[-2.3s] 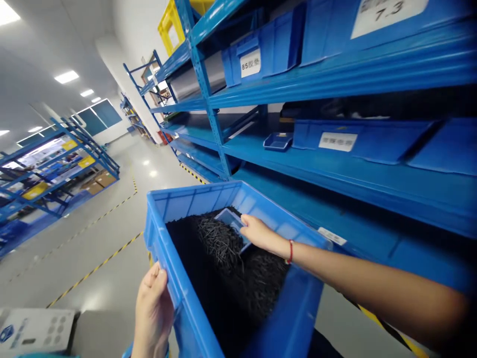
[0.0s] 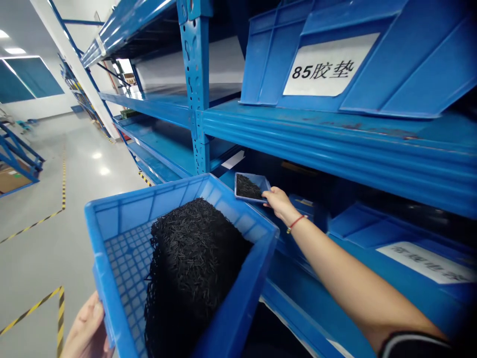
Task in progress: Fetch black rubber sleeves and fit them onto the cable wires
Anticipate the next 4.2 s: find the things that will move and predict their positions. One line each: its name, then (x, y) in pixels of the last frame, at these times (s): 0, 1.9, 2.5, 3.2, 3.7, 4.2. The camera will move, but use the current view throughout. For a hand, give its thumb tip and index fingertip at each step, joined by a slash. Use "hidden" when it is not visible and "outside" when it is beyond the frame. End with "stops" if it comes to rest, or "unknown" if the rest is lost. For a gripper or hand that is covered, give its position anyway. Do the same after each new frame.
large blue crate of black sleeves: hidden (187, 279) (184, 284) (190, 286) (187, 291) (193, 286)
small blue bin: hidden (207, 228) (189, 254) (185, 282) (198, 260) (177, 295)
right hand: (261, 193)/(263, 194) (218, 234)/(210, 224) (205, 256)/(199, 247) (204, 269)/(203, 270) (216, 256)/(213, 251) (197, 289)/(186, 279)

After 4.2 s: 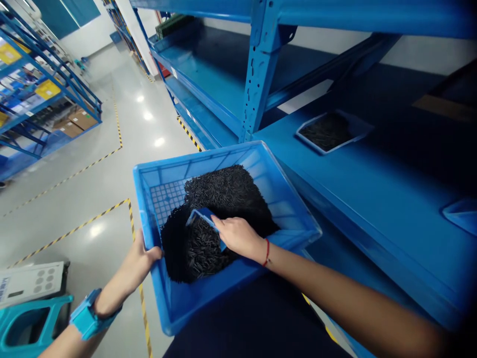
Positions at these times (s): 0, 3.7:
small blue bin: (204, 229) (468, 181)
left hand: (162, 248)/(157, 228) (327, 130)/(316, 117)
right hand: (223, 229)/(214, 219) outside

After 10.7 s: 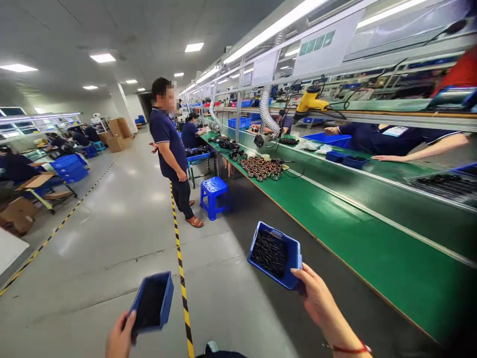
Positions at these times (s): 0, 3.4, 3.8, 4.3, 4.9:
small blue bin: (274, 255) (258, 151) stops
left hand: (135, 311)/(137, 318) (234, 141)/(235, 141) (248, 150)/(249, 153) (251, 156)/(252, 160) (254, 153)/(253, 154)
right hand: (290, 268)/(289, 266) (262, 152)/(262, 155) (263, 153)/(266, 153) (261, 156)/(262, 157) (262, 152)/(261, 154)

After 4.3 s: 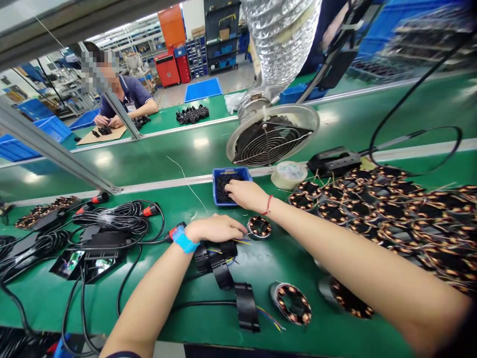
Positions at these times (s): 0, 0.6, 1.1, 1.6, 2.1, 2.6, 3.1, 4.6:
small black rubber sleeve: hidden (230, 189) (226, 208) (225, 207) (222, 207) (224, 207) (224, 208) hidden
left hand: (239, 236)/(249, 240) (223, 213)/(223, 216) stops
right hand: (230, 194)/(228, 193) (232, 188)/(228, 190) (229, 206)/(228, 210) (230, 207)/(229, 209) (225, 208)/(226, 215) (233, 206)/(228, 206) (231, 210)/(228, 212) (251, 207)/(253, 206)

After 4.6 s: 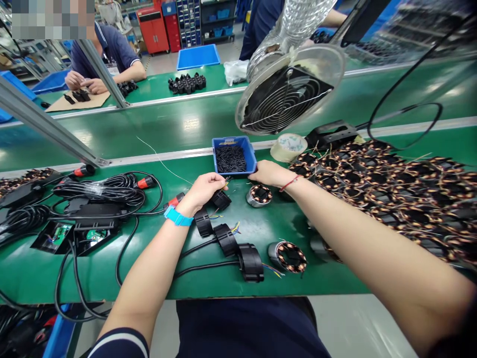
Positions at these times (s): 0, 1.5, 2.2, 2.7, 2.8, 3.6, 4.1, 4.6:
black housing with cable and wires: (203, 223) (203, 223) (203, 223) (203, 223) (203, 223) (199, 205) (199, 210) (201, 211)
small black rubber sleeve: hidden hidden hidden hidden hidden (231, 156) (226, 182) (226, 188)
left hand: (226, 184)/(225, 185) (224, 191)/(230, 190) (225, 193)/(228, 198) (215, 183)/(216, 188) (211, 178)/(211, 178) (217, 183)/(220, 191) (219, 191)/(222, 192) (222, 193)/(224, 196)
right hand: (251, 179)/(252, 178) (232, 184)/(233, 189) (234, 184)/(234, 187) (233, 159)/(230, 160) (232, 163)/(228, 160) (234, 156)/(229, 157) (229, 182)/(229, 182) (227, 186)/(226, 186)

